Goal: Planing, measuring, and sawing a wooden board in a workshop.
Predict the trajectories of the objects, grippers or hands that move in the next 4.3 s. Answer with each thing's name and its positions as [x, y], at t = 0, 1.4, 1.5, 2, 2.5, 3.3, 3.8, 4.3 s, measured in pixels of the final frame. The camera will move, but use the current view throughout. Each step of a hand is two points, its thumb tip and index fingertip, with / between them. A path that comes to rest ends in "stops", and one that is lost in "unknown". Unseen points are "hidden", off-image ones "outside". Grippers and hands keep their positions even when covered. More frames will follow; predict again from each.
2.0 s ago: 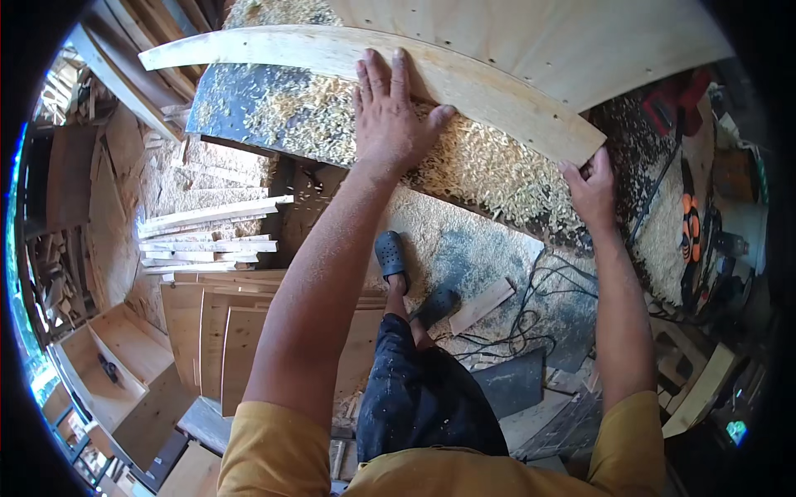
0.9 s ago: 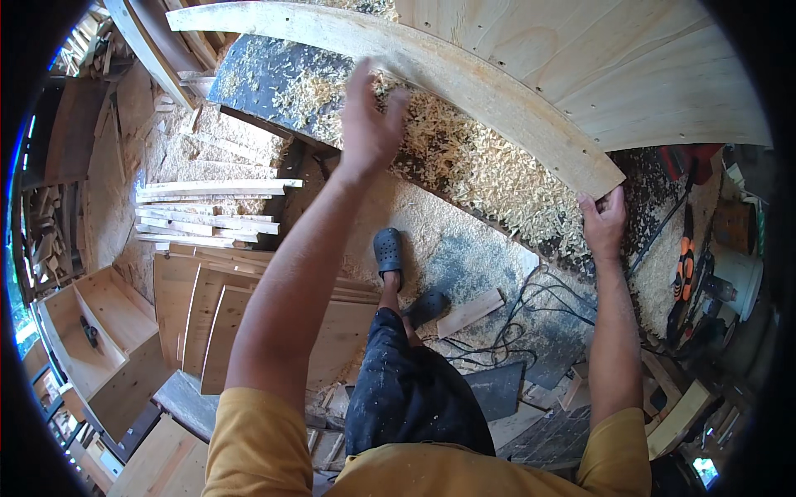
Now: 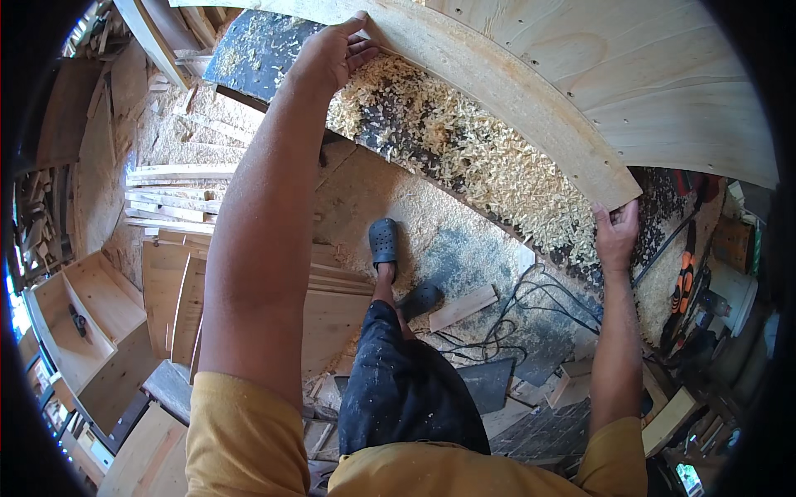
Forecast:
long pale wooden board: [404, 27] [455, 57] [457, 59] [462, 64] [451, 50] [446, 30] [423, 38] [377, 46]
left hand: [363, 15]/[365, 26] [345, 18]/[342, 26] [344, 17]/[341, 26] [340, 13]/[341, 24] [369, 63]/[355, 52] [377, 372]/[367, 366] [366, 366]/[355, 358] [437, 297]/[431, 278]
right hand: [596, 202]/[613, 186] [592, 198]/[607, 191] [591, 198]/[607, 191] [590, 195]/[607, 189] [597, 197]/[611, 184] [603, 196]/[620, 182] [592, 199]/[609, 187] [575, 260]/[577, 248]

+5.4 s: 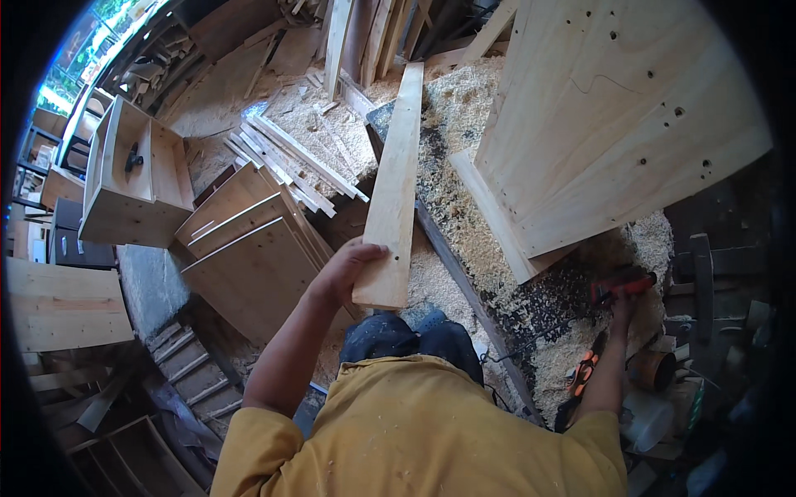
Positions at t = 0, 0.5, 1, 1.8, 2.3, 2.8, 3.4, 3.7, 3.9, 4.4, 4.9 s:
long pale wooden board: [399, 162] [418, 171] [421, 167] [429, 179] [428, 180] [429, 183] [429, 186] stops
red electric hand planer: [619, 286] [617, 290] [538, 354] [459, 311] [456, 307] [446, 253] [451, 247] [455, 342] [456, 352] [455, 337] [456, 299]
left hand: [384, 253]/[395, 250] [424, 282]/[430, 292] [428, 239]/[433, 244] [430, 226]/[425, 232] [428, 155]/[428, 132] unknown
right hand: [624, 286]/[626, 286] [644, 280]/[639, 281] [549, 391]/[558, 378] [452, 353]/[465, 346] [444, 356]/[458, 350] [438, 299]/[452, 293] [446, 290]/[460, 281] [441, 386]/[461, 372] [438, 404]/[459, 381] [446, 384]/[460, 376] [443, 344]/[456, 338]

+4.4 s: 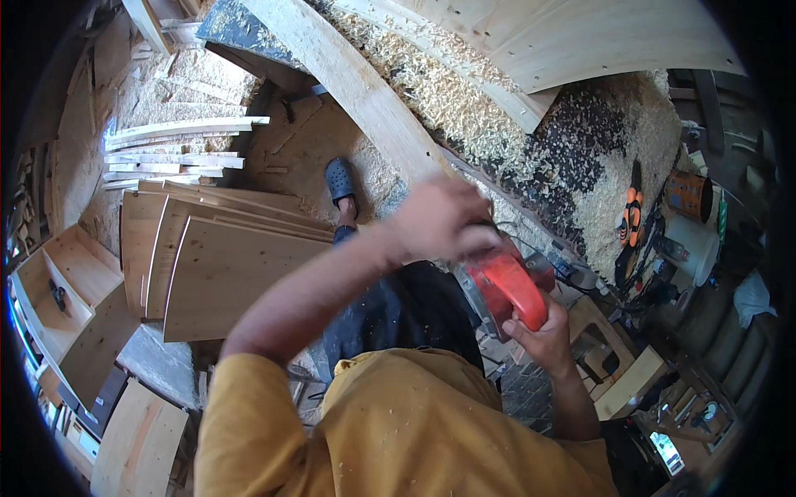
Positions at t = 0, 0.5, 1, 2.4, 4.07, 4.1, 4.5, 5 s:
long pale wooden board: [342, 72] [336, 64] [323, 51] [291, 16] [318, 79] [317, 82] [322, 88] [306, 68]
red electric hand planer: [500, 280] [466, 210] [430, 151] [292, 23] [451, 239] [452, 241] [437, 222] [401, 176]
left hand: [473, 221]/[471, 197] [291, 32]/[276, 7] [297, 35]/[280, 9] [433, 187]/[432, 183] [346, 170]/[381, 160] [347, 170]/[383, 161] [339, 173]/[388, 162] [340, 178]/[386, 170]
right hand: [504, 328]/[515, 305] [473, 273]/[485, 254] [444, 214]/[455, 190] [289, 25]/[301, 22] [461, 284]/[467, 260] [463, 292]/[470, 269] [449, 275]/[455, 246] [411, 223]/[417, 195]

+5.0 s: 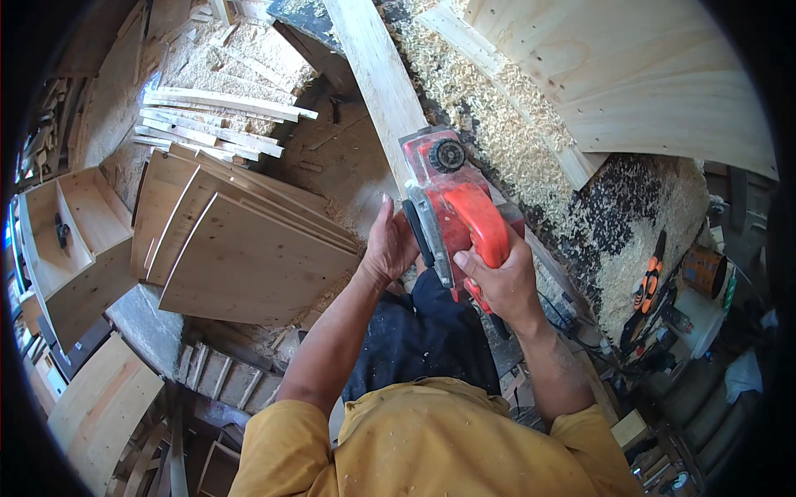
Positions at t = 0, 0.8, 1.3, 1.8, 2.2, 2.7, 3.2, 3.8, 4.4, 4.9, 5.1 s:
long pale wooden board: [379, 75] [363, 42] [362, 75] [367, 140] [369, 117] [366, 103] [340, 120] [356, 130] [368, 111] [353, 116] [336, 91]
red electric hand planer: [455, 209] [396, 97] [387, 161] [349, 116] [331, 21] outside [314, 10] [312, 13] outside outside outside
left hand: [386, 193]/[433, 196] [379, 192]/[433, 190] [399, 254]/[415, 254] [402, 290]/[403, 283] [403, 298]/[403, 289] [397, 303]/[398, 298] [363, 318]/[358, 320] [374, 351]/[369, 351] [375, 356]/[371, 359] [363, 353]/[358, 357] [351, 306]/[344, 307]
right hand: [456, 257]/[466, 230] [391, 98]/[400, 100] [375, 164]/[389, 158] [341, 101]/[349, 113] outside/[328, 8] outside outside outside outside outside outside

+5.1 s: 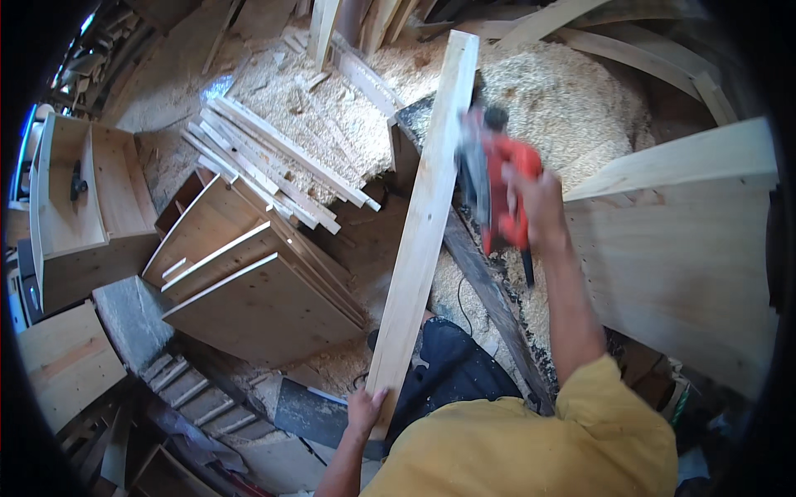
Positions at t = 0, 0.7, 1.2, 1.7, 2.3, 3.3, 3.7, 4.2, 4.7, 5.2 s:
long pale wooden board: [425, 217] [464, 222] [464, 222] [493, 231] [497, 218] [504, 199] [517, 237] [515, 236] [508, 207] [536, 335]
red electric hand planer: [495, 174] [530, 398] [520, 426] [546, 407] [541, 381] [526, 287] [537, 367] [539, 358] [532, 292] [523, 264]
left hand: [386, 390]/[376, 388] [493, 366]/[498, 341] [508, 404]/[506, 386] [499, 297]/[492, 311] [480, 199]/[488, 177] [475, 192]/[490, 179] [500, 207]/[513, 165] [496, 198]/[493, 151] [491, 176]/[500, 160] [470, 261]/[468, 268]
right hand: [506, 170]/[506, 172] [527, 437]/[539, 411] [513, 456]/[523, 431] [542, 433]/[549, 423] [533, 418]/[544, 407] [523, 312]/[536, 292] [536, 406]/[546, 393] [539, 399]/[548, 389] [535, 327]/[544, 309] [526, 276]/[533, 261]

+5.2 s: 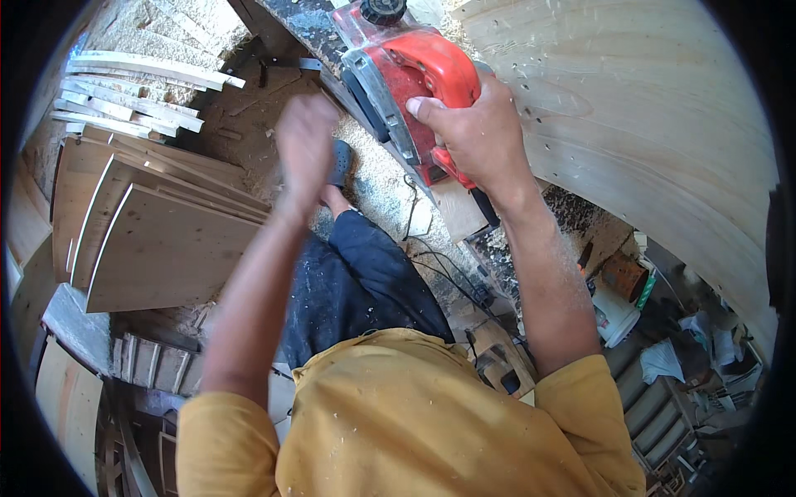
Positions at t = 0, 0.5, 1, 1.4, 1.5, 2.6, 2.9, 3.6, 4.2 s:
long pale wooden board: [455, 209] [360, 10] [323, 45] [366, 139] [367, 133] [280, 235] [285, 176] [326, 92] [344, 80]
red electric hand planer: [410, 87] [388, 65] [352, 142] [329, 31] [328, 18] [266, 125] [272, 41] outside hidden
left hand: [334, 106]/[338, 117] [464, 207]/[439, 220] [408, 274]/[394, 277] [408, 277]/[399, 279] [408, 278]/[399, 279] [333, 336]/[327, 319] [336, 337]/[330, 322] [340, 346]/[335, 336] [340, 348]/[337, 338]
right hand: [418, 105]/[430, 83] [394, 64]/[405, 58] [358, 146]/[368, 148] [336, 14]/[340, 23] outside/[337, 4] [257, 92]/[265, 103] [262, 6]/[271, 12] unknown

